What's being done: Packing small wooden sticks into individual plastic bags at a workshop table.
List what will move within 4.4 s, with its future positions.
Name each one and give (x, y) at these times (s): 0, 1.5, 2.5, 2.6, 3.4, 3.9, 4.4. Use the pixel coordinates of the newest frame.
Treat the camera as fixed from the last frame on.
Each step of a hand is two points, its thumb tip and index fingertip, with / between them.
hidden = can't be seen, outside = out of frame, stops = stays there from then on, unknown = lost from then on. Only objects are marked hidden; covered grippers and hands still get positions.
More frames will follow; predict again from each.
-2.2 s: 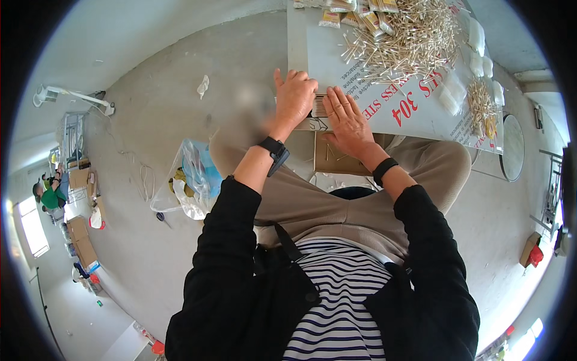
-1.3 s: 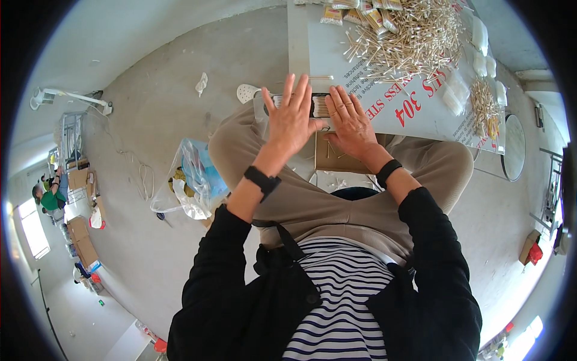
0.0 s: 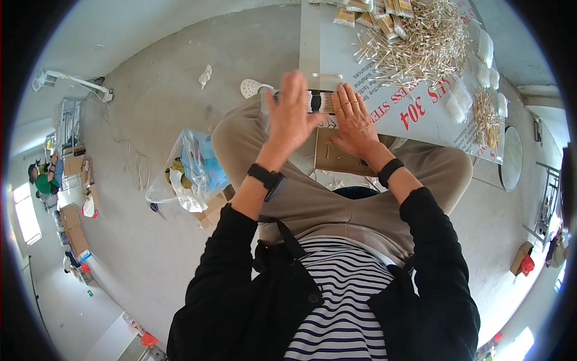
first bunch of wooden cotton swabs: (330, 103) (310, 104) (305, 102) (303, 102) (296, 101) stops
left hand: (324, 116)/(301, 80) (284, 82)/(281, 95) (285, 80)/(283, 97) (286, 80)/(284, 97) (271, 78)/(280, 97) (277, 80)/(284, 98) (281, 81)/(285, 100)
right hand: (327, 138)/(336, 93) (315, 132)/(339, 90) unknown

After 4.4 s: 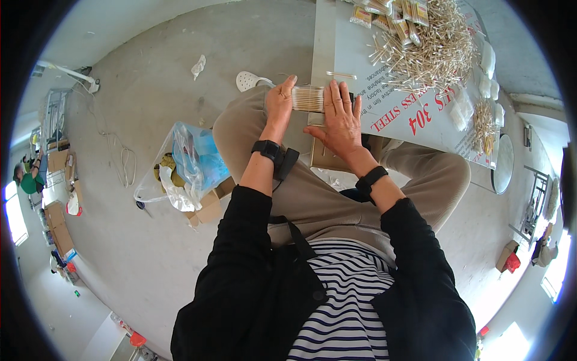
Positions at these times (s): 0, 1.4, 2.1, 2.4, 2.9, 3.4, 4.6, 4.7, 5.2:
single wooden cotton swab: (341, 74) (341, 74) (359, 101) hidden hidden hidden hidden hidden hidden
left hand: (292, 75)/(294, 95) (294, 75)/(292, 96) (333, 136)/(329, 125) (341, 138)/(346, 108) (350, 149)/(350, 113) stops

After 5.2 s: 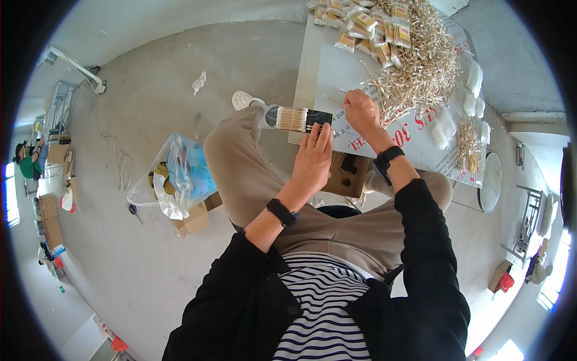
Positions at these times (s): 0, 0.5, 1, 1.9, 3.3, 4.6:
left hand: (326, 168)/(331, 132) (326, 170)/(331, 132) (327, 171)/(331, 133) (327, 170)/(332, 133) (330, 171)/(331, 130) (325, 166)/(326, 120)
right hand: (346, 103)/(347, 103) (353, 104)/(357, 103) (374, 110)/(374, 108) (366, 106)/(365, 105) (335, 120)/(334, 119) (365, 126)/(363, 124)

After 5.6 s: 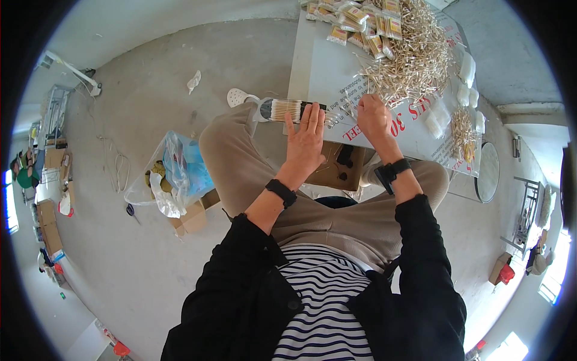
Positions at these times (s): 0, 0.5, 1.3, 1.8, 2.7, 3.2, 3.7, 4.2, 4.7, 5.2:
right hand: (358, 106)/(361, 105) (362, 107)/(364, 106) (364, 109)/(364, 108) (365, 107)/(366, 106) (337, 102)/(336, 101) (334, 109)/(331, 107) (333, 111)/(330, 108) (333, 109)/(331, 107) (334, 109)/(335, 107) (374, 114)/(376, 115)

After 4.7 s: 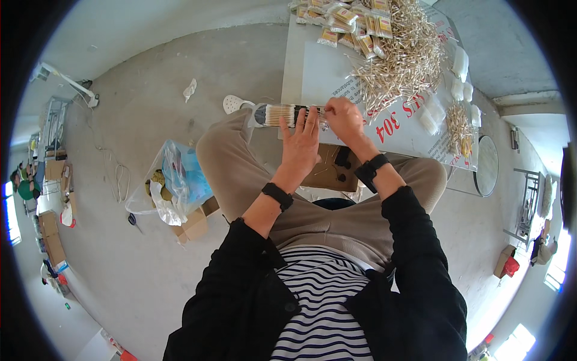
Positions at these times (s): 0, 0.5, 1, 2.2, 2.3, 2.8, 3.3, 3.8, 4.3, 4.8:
right hand: (328, 111)/(328, 109) (368, 114)/(370, 114) (363, 116)/(368, 114) (328, 108)/(325, 107) (326, 110)/(323, 110) (361, 93)/(364, 92) (352, 95)/(349, 94) (333, 106)/(331, 104) (346, 88)/(347, 84) (321, 134)/(324, 104)

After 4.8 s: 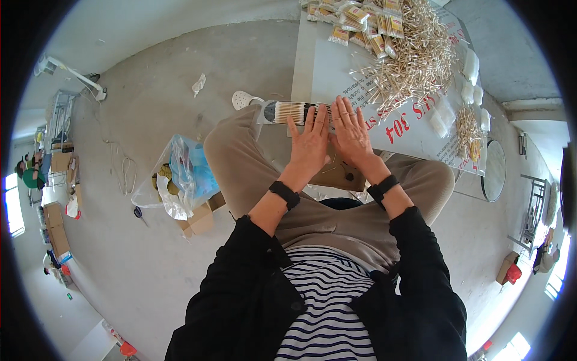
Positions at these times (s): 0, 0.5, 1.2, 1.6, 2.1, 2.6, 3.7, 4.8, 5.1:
left hand: (325, 157)/(326, 114) (330, 126)/(321, 96) (324, 133)/(329, 108) (324, 140)/(329, 110) (323, 144)/(329, 111) (321, 134)/(327, 109) (311, 102)/(322, 91) (316, 106)/(321, 92) (316, 137)/(321, 108)
right hand: (331, 134)/(335, 104) (320, 143)/(333, 107) (353, 112)/(354, 100) (353, 95)/(353, 90) (334, 111)/(333, 108) (327, 144)/(334, 113) (319, 148)/(333, 113) (315, 147)/(328, 112) (321, 144)/(329, 110)

